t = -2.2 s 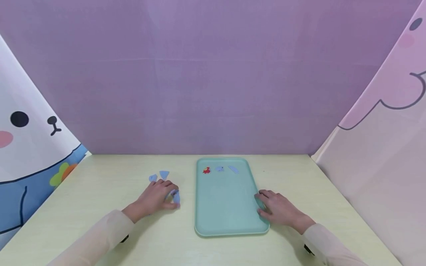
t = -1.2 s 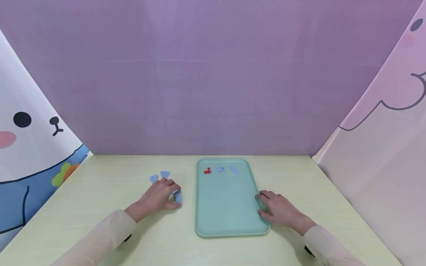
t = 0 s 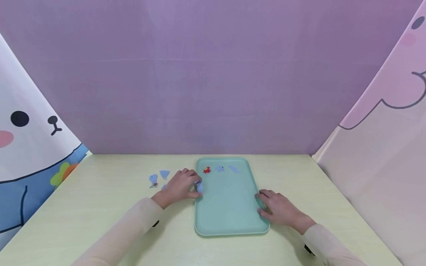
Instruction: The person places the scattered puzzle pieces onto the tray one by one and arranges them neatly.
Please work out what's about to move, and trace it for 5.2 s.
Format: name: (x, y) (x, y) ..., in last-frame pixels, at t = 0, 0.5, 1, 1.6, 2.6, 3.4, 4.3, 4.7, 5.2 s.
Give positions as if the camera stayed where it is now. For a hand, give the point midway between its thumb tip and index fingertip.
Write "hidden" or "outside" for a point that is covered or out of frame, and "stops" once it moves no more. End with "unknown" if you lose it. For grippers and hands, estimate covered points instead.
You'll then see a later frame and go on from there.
long blue puzzle piece with white end: (199, 188) (206, 183) stops
blue puzzle piece with dark mark: (164, 188) (164, 188) (164, 188) (164, 188) (164, 188) (164, 188) (166, 190) (166, 189) (173, 187)
left hand: (200, 189) (207, 185) (208, 185) (208, 185) (187, 187) (169, 193) (167, 192) (168, 192) (174, 188)

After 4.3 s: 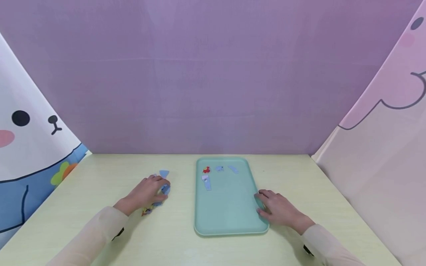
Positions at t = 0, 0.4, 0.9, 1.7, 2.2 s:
blue puzzle piece with dark mark: (165, 190) (166, 189) (172, 187) (200, 182) (213, 181)
left hand: (167, 192) (167, 192) (173, 188) (201, 183) (216, 183)

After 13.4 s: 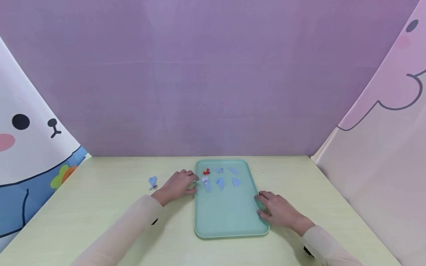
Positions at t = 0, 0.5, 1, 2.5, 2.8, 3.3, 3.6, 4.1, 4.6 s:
blue puzzle piece with red spot: (153, 183) hidden hidden (153, 181) (153, 182) (157, 182) (163, 183) (176, 187) (187, 191)
left hand: (196, 186) (176, 185) (162, 183) (154, 183) (155, 183) (159, 184) (165, 186) (178, 189) (189, 193)

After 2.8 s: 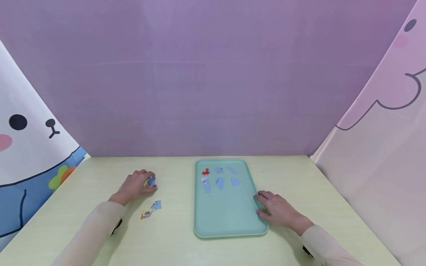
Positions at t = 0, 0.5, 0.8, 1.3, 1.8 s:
blue puzzle piece with red spot: (152, 182) (156, 182) (162, 183) (175, 187) (186, 191)
left hand: (154, 183) (158, 184) (164, 186) (178, 189) (189, 193)

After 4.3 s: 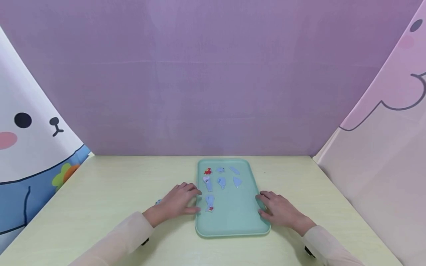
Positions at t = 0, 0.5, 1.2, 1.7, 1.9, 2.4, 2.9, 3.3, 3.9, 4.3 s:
blue and yellow puzzle piece: (158, 202) (158, 202) (158, 202) (158, 205) (158, 204) (159, 204) (159, 204) (161, 204) (173, 202) (185, 201)
left hand: (199, 203) (183, 204) (162, 205) (160, 205) (161, 205) (161, 205) (161, 205) (164, 205) (174, 202) (186, 202)

